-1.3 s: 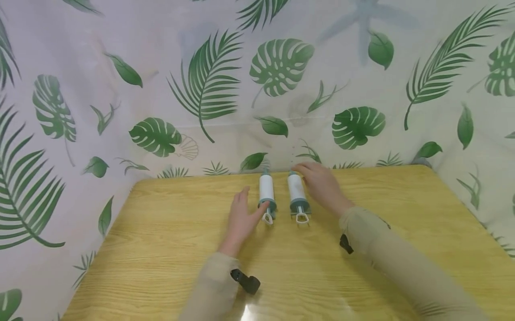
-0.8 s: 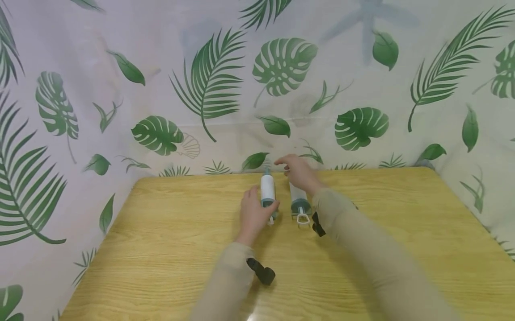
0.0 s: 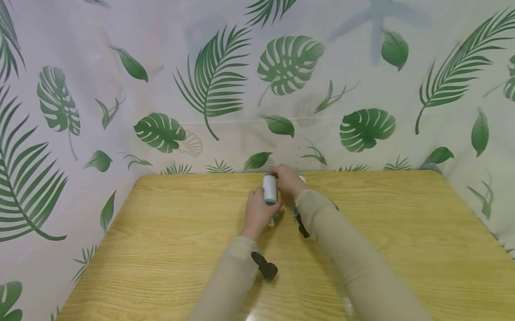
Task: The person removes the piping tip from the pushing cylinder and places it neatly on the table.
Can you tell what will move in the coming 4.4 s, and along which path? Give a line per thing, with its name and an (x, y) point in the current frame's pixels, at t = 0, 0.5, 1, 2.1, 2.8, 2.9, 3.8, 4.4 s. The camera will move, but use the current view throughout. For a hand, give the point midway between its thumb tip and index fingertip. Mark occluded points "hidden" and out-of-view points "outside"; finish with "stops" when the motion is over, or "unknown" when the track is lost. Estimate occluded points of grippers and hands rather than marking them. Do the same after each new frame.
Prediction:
white piping syringe cylinder: (270, 190) (267, 188) (270, 190) (287, 221) (286, 225) (287, 223) (287, 229) (285, 229)
slim teal piping tip: hidden hidden hidden (322, 214) (327, 223) (328, 223) (327, 226) (325, 228)
teal screw collar ring: hidden hidden hidden (313, 217) (314, 224) (315, 223) (314, 228) (312, 228)
left hand: (280, 192) (277, 191) (276, 194) (282, 220) (278, 219) (278, 217) (278, 226) (276, 225)
right hand: (280, 176) (280, 174) (288, 176) (313, 213) (316, 220) (317, 219) (318, 225) (314, 221)

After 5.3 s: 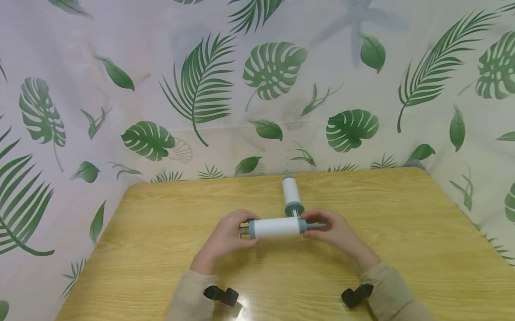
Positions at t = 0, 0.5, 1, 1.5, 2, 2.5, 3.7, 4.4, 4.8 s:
white piping syringe cylinder: (274, 228) (276, 229) (275, 230) (274, 230) (274, 231) (273, 230) (273, 232) (268, 235) (268, 237)

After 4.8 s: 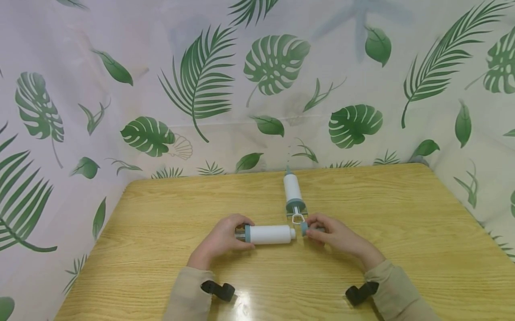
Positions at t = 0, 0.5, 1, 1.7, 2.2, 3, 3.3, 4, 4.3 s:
white piping syringe cylinder: (270, 235) (270, 235) (268, 230) (269, 224) (266, 220) stops
slim teal piping tip: (315, 229) (316, 229) (314, 230) (314, 231) (308, 235) (300, 237) stops
teal screw collar ring: (304, 228) (304, 229) (303, 230) (303, 231) (297, 236) (288, 237) (286, 233) (289, 234) (290, 236)
left hand: (263, 230) (263, 229) (265, 223) (267, 222) (285, 230) (294, 232) stops
right hand: (309, 223) (309, 224) (309, 225) (308, 226) (304, 229) stops

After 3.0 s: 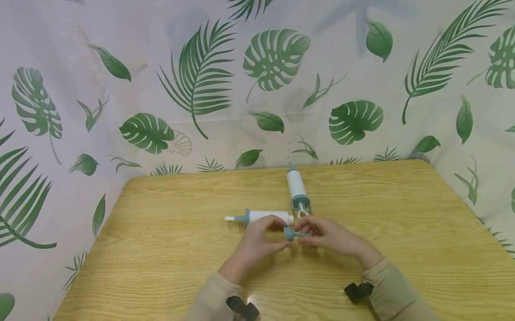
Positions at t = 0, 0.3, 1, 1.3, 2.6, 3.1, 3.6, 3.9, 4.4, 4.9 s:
slim teal piping tip: (299, 234) (297, 230) (298, 231) (297, 232) (293, 228) (308, 226) (316, 226) stops
teal screw collar ring: (288, 234) (286, 230) (288, 231) (290, 233) (308, 223) (331, 217) (340, 221) stops
left hand: (294, 229) (290, 225) (293, 226) (294, 227) (293, 222) (304, 219) (314, 224) (313, 224) (311, 226) (309, 222)
right hand: (302, 229) (305, 226) (302, 225) (302, 226) (313, 218) (332, 212) (341, 215) (340, 218) stops

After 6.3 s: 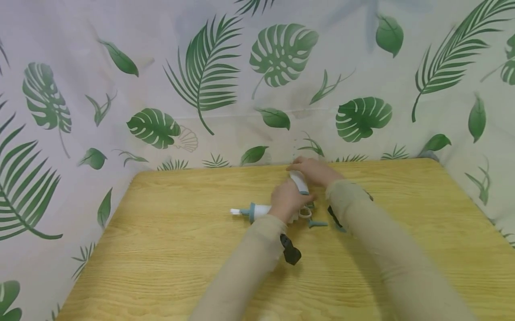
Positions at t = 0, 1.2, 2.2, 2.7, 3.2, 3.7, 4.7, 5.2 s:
white piping syringe cylinder: (300, 183) (301, 176) (292, 184) (287, 185) (286, 186) (283, 184) stops
teal piping tip with collar: hidden hidden (316, 182) (313, 182) (312, 183) (309, 183) stops
left hand: (309, 189) (301, 178) (285, 185) (279, 185) (278, 186) (276, 185) (271, 185) (271, 186)
right hand: (300, 170) (313, 168) (308, 182) (311, 182) (312, 184) (310, 183) stops

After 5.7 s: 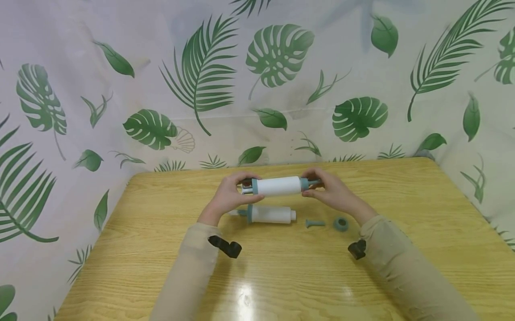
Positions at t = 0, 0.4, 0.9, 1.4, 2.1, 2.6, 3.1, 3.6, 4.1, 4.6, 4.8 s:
teal piping tip with collar: (306, 184) (304, 185) (306, 184) (309, 182) (310, 185) (311, 187) (309, 190) (307, 193) (295, 202) stops
left hand: (270, 186) (269, 186) (270, 187) (268, 185) (268, 184) (266, 185) (266, 185) (274, 183) (294, 197) (299, 202) (299, 203)
right hand: (306, 184) (306, 183) (306, 183) (310, 181) (311, 183) (311, 186) (310, 188) (308, 191) (299, 200) stops

